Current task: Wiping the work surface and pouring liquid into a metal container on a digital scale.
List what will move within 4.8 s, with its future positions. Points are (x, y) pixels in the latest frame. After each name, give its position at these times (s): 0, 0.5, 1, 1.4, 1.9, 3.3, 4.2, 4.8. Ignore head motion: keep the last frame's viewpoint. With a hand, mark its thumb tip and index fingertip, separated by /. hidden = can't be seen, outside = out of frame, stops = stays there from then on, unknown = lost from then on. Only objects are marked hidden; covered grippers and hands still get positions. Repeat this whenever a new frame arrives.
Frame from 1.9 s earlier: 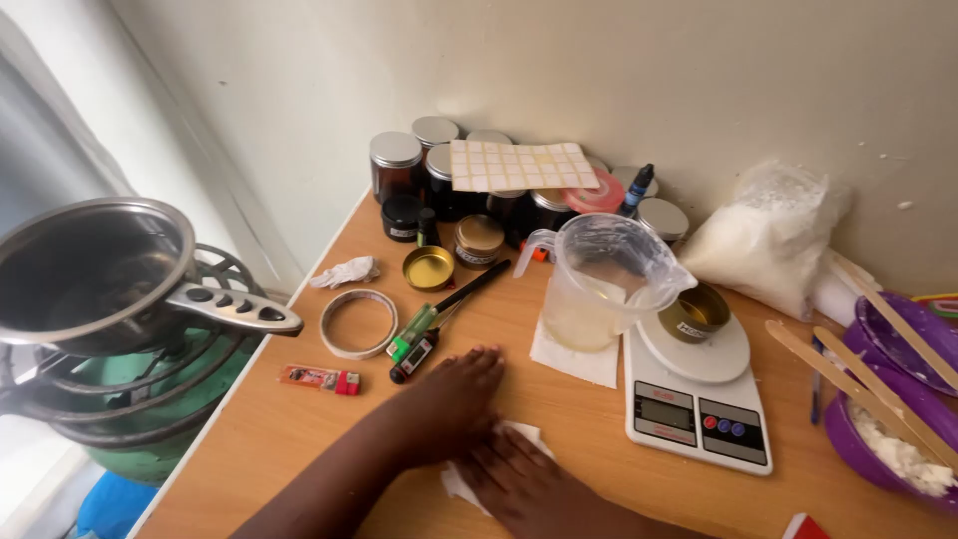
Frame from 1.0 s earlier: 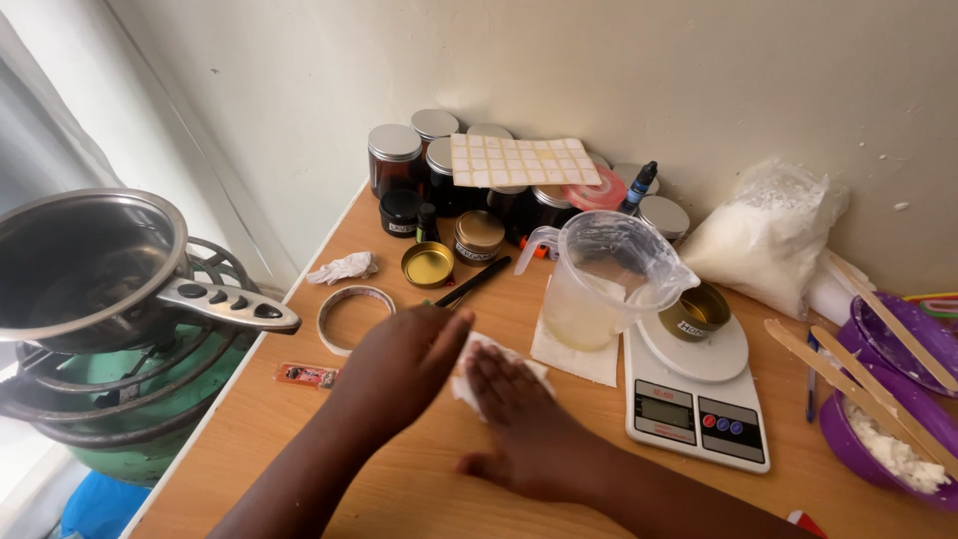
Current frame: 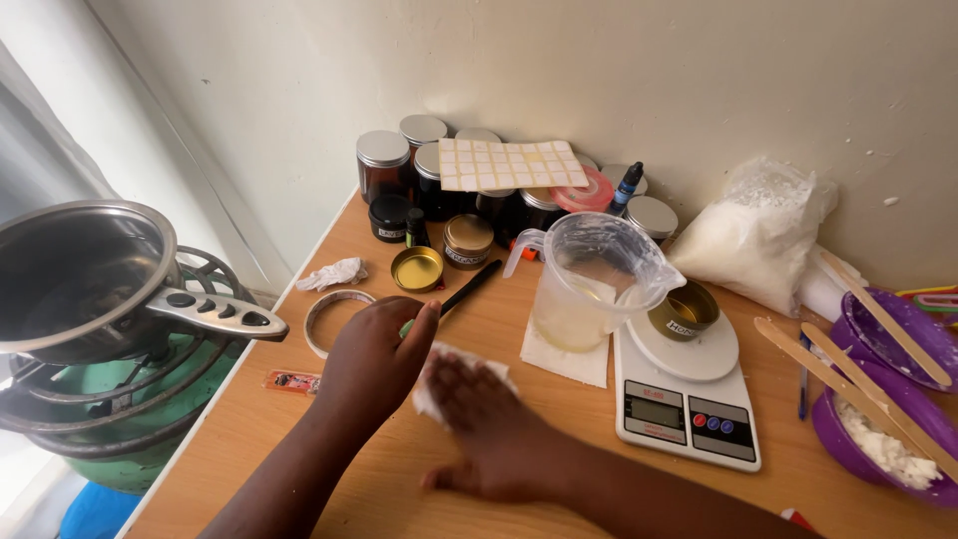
white paper tissue: (461, 383) (466, 459) (462, 409) (491, 405) (486, 402) (489, 408) (471, 368) (464, 367)
left hand: (435, 305)/(413, 349) (442, 311)/(412, 353) (441, 314)/(411, 354) (446, 314)/(412, 356) (451, 320)/(428, 352) (539, 424)/(508, 360) (510, 389)/(490, 335) (498, 367)/(508, 334)
right hand: (418, 487)/(426, 370) (471, 494)/(432, 459) (433, 523)/(422, 400) (467, 502)/(455, 396) (455, 497)/(448, 390) (574, 360)/(525, 356) (527, 377)/(505, 362) (479, 437)/(462, 389)

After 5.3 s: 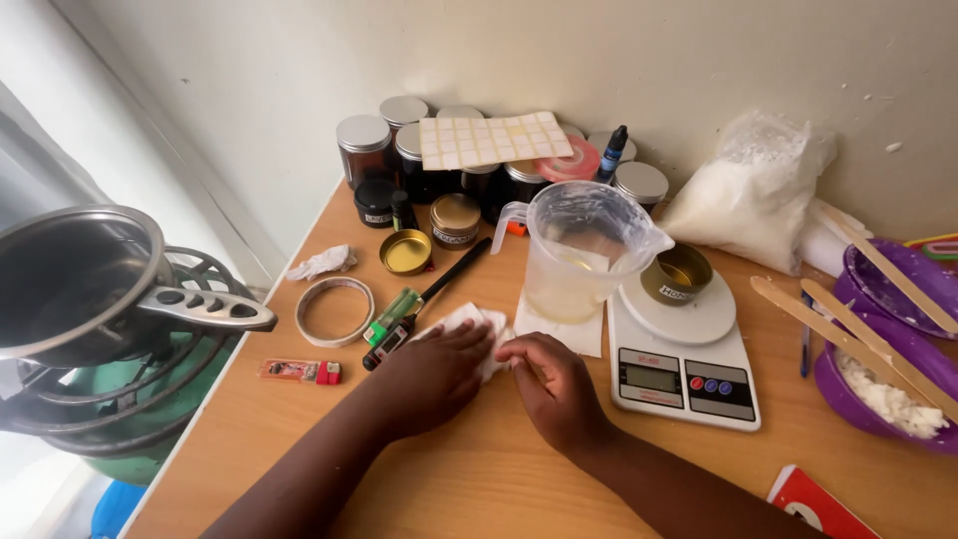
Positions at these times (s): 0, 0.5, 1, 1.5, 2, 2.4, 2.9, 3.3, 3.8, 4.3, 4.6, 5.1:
white paper tissue: (470, 332) (475, 313) (469, 299) (471, 297) (472, 299) (454, 299) (443, 353) (441, 334) stops
clear plastic measuring jug: (581, 249) (581, 249) (581, 249) (581, 249) (581, 249) (581, 249) (581, 249) (581, 249) (581, 249) (547, 211) (481, 189) (481, 229)
left hand: (479, 378)/(495, 331) (466, 353)/(480, 309) (469, 324)/(475, 297) (480, 321)/(483, 294) (485, 327)/(479, 301) (467, 332)/(462, 300) (428, 309)/(422, 337) (458, 333)/(467, 350) (512, 191)/(489, 228) (467, 176)/(465, 199) (392, 170)/(392, 186) (389, 202)/(386, 222)
right hand: (518, 360)/(498, 361) (482, 402)/(472, 389) (437, 431)/(430, 367) (415, 388)/(405, 327) (426, 391)/(414, 334) (447, 449)/(460, 413) (447, 360)/(421, 330) (504, 315)/(481, 286) (696, 214)/(689, 195) (713, 214)/(699, 205) (531, 340)/(533, 286) (513, 338)/(533, 294)

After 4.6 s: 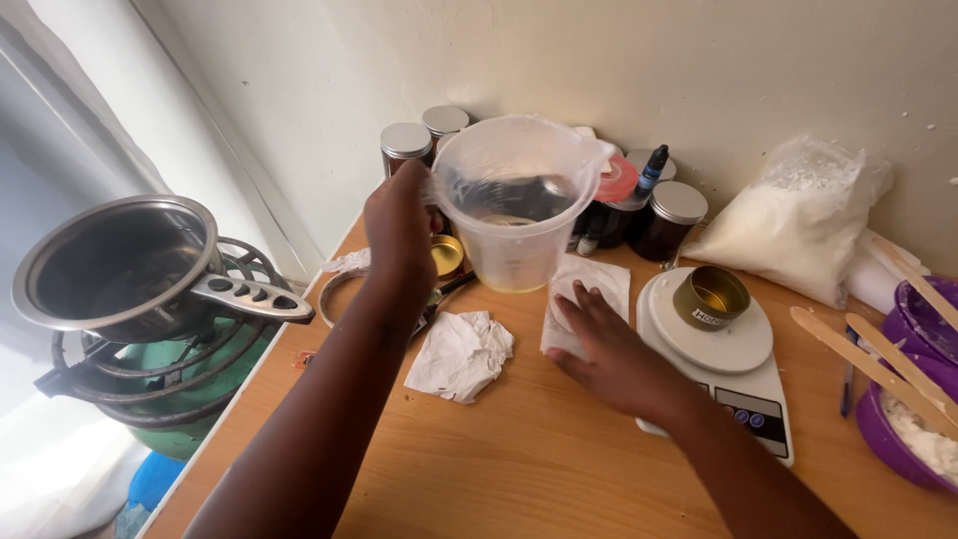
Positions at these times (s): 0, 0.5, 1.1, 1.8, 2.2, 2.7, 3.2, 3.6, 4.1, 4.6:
clear plastic measuring jug: (513, 202) (510, 240) (589, 288) (597, 284) (602, 298) stops
small dark bottle with purple and white label: (587, 243) hidden hidden hidden hidden hidden (627, 187) (621, 223) (624, 247) (596, 248)
small black bottle cap: hidden hidden hidden hidden hidden hidden (654, 167) (647, 201) (649, 247) (621, 250)
left hand: (428, 179)/(427, 194) (424, 210)/(419, 229) (524, 251)/(515, 272) (492, 244)/(514, 268) (489, 251)/(515, 266) (490, 252)/(514, 272) (468, 237)/(467, 218) (605, 180)/(604, 179) (637, 240)/(624, 253) (599, 224)/(607, 264)
right hand: (553, 354)/(558, 300) (536, 349)/(558, 307) (705, 247)/(702, 223) (616, 220)/(603, 206) (596, 230)/(578, 215) (588, 239)/(569, 230) (662, 176)/(659, 151) (659, 179)/(656, 170) (654, 211)/(663, 226) (634, 227)/(643, 239)

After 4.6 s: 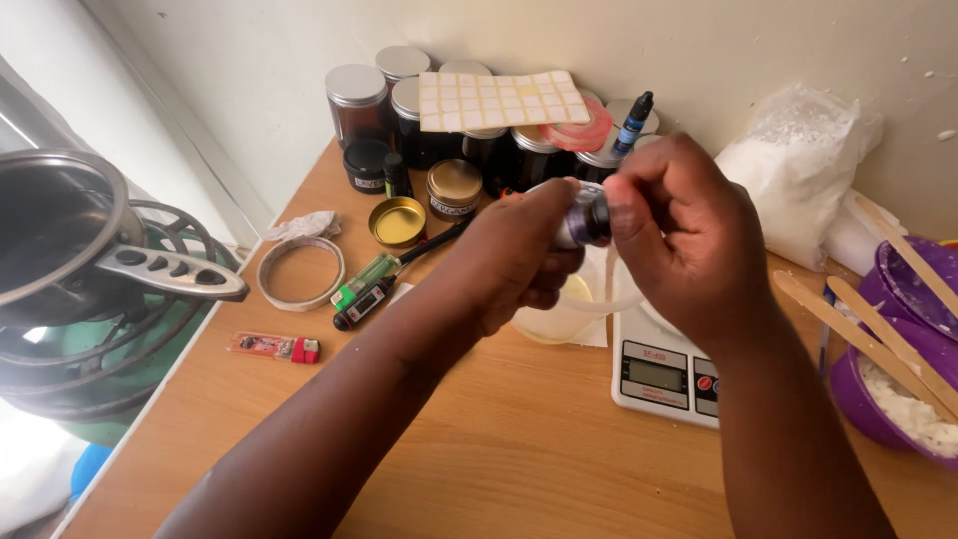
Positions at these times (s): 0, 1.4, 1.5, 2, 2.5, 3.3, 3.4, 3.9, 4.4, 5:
small dark bottle with purple and white label: (572, 216) (579, 171) (578, 172) (555, 180) (554, 194) (548, 199) (548, 198) (574, 172) (582, 188) (576, 176)
small black bottle cap: (602, 217) (627, 163) (629, 165) (661, 149) (653, 161) (641, 169) (641, 168) (629, 166) (633, 184) (629, 170)
left hand: (575, 186)/(584, 234) (560, 169)/(568, 169) (560, 168)/(571, 166) (559, 181)/(554, 168) (557, 200)/(544, 147) (563, 207)/(546, 144) (563, 208)/(546, 142) (555, 171)/(563, 168) (577, 185)/(583, 180) (576, 183)/(578, 173)
right hand: (618, 189)/(628, 204) (643, 196)/(628, 167) (622, 196)/(629, 164) (665, 170)/(680, 132) (663, 176)/(664, 145) (651, 184)/(651, 152) (651, 184)/(651, 152) (631, 190)/(638, 149) (734, 127)/(634, 213) (638, 188)/(625, 155)

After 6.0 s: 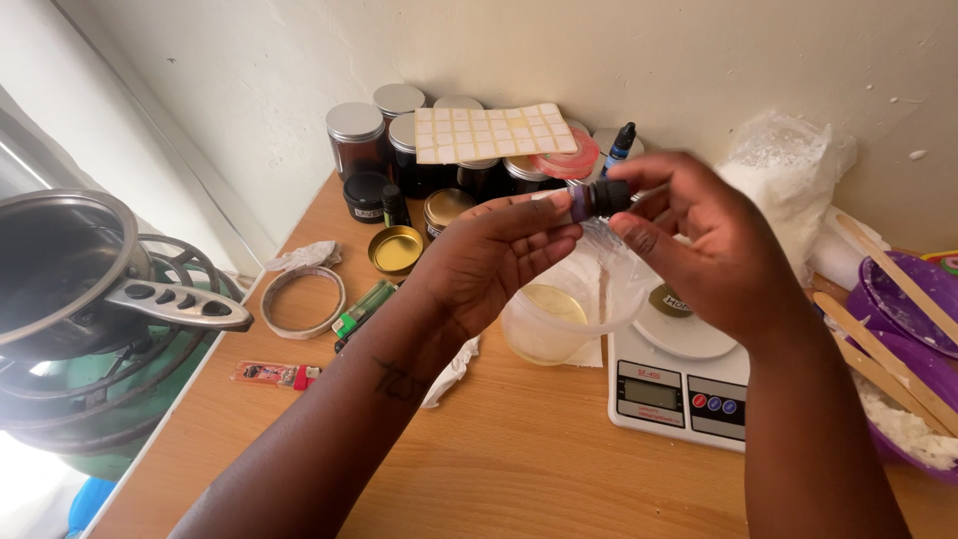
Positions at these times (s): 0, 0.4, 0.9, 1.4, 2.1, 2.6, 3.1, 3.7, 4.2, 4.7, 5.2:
clear plastic measuring jug: (567, 295) (567, 295) (567, 295) (567, 295) (573, 292) (560, 280) (553, 279) (548, 264) (555, 271) (562, 290) (555, 300)
small dark bottle with purple and white label: (570, 204) (582, 226) (473, 173) (494, 223) hidden hidden hidden hidden hidden hidden hidden
small black bottle cap: (612, 196) (624, 221) (474, 148) hidden hidden hidden hidden hidden hidden hidden hidden
left hand: (561, 202)/(571, 196) (601, 248)/(582, 226) (494, 182)/(487, 150) (501, 248)/(508, 229) (468, 214)/(490, 238) (480, 221)/(480, 258) (474, 208)/(485, 234) (458, 201)/(466, 222) (472, 209)/(483, 230) (485, 232)/(491, 250) (493, 237)/(493, 257)
right hand: (618, 225)/(613, 181) (637, 195)/(650, 252) (656, 193)/(632, 239) (669, 186)/(655, 234) (648, 250)/(645, 276) (653, 240)/(633, 264) (646, 249)/(620, 266) (641, 233)/(611, 242) (638, 241)/(619, 264) (638, 247)/(629, 272) (644, 255)/(632, 282)

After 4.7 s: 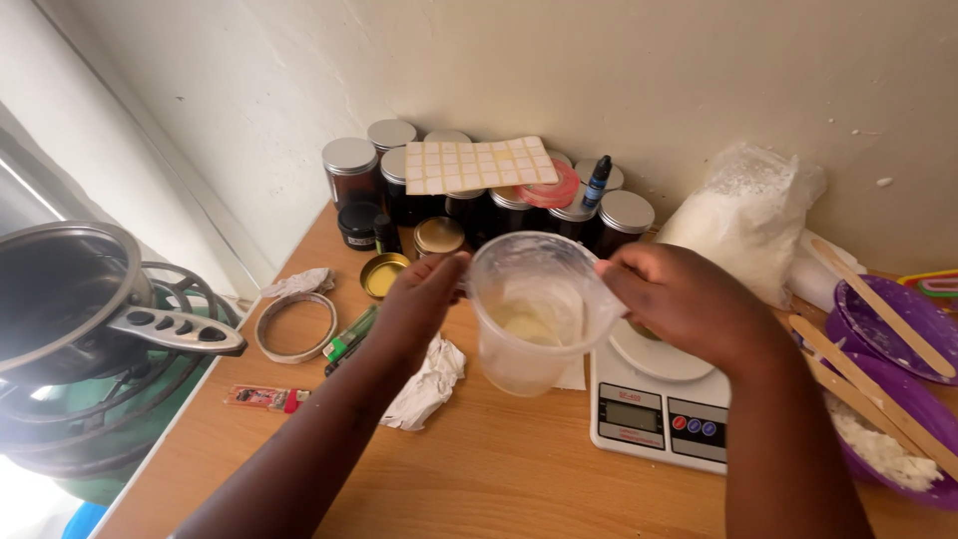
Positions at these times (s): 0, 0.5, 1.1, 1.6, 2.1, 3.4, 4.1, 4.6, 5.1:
clear plastic measuring jug: (536, 311) (530, 321) (513, 295) (516, 294) (507, 297) (515, 302) (572, 263) (601, 234) (617, 230)
left hand: (469, 257)/(475, 274) (476, 262)/(477, 280) (448, 237)/(449, 254) (446, 235)/(452, 254) (437, 236)/(439, 249) (446, 240)/(441, 259) (540, 195)/(513, 226) (636, 171)/(597, 154) (669, 156)/(660, 157)
right hand: (609, 271)/(603, 294) (615, 278)/(607, 304) (601, 263)/(584, 280) (597, 244)/(590, 248) (677, 406)/(710, 421) (750, 305)/(725, 310) (712, 304)/(697, 291) (722, 295)/(712, 287) (717, 294)/(705, 291)

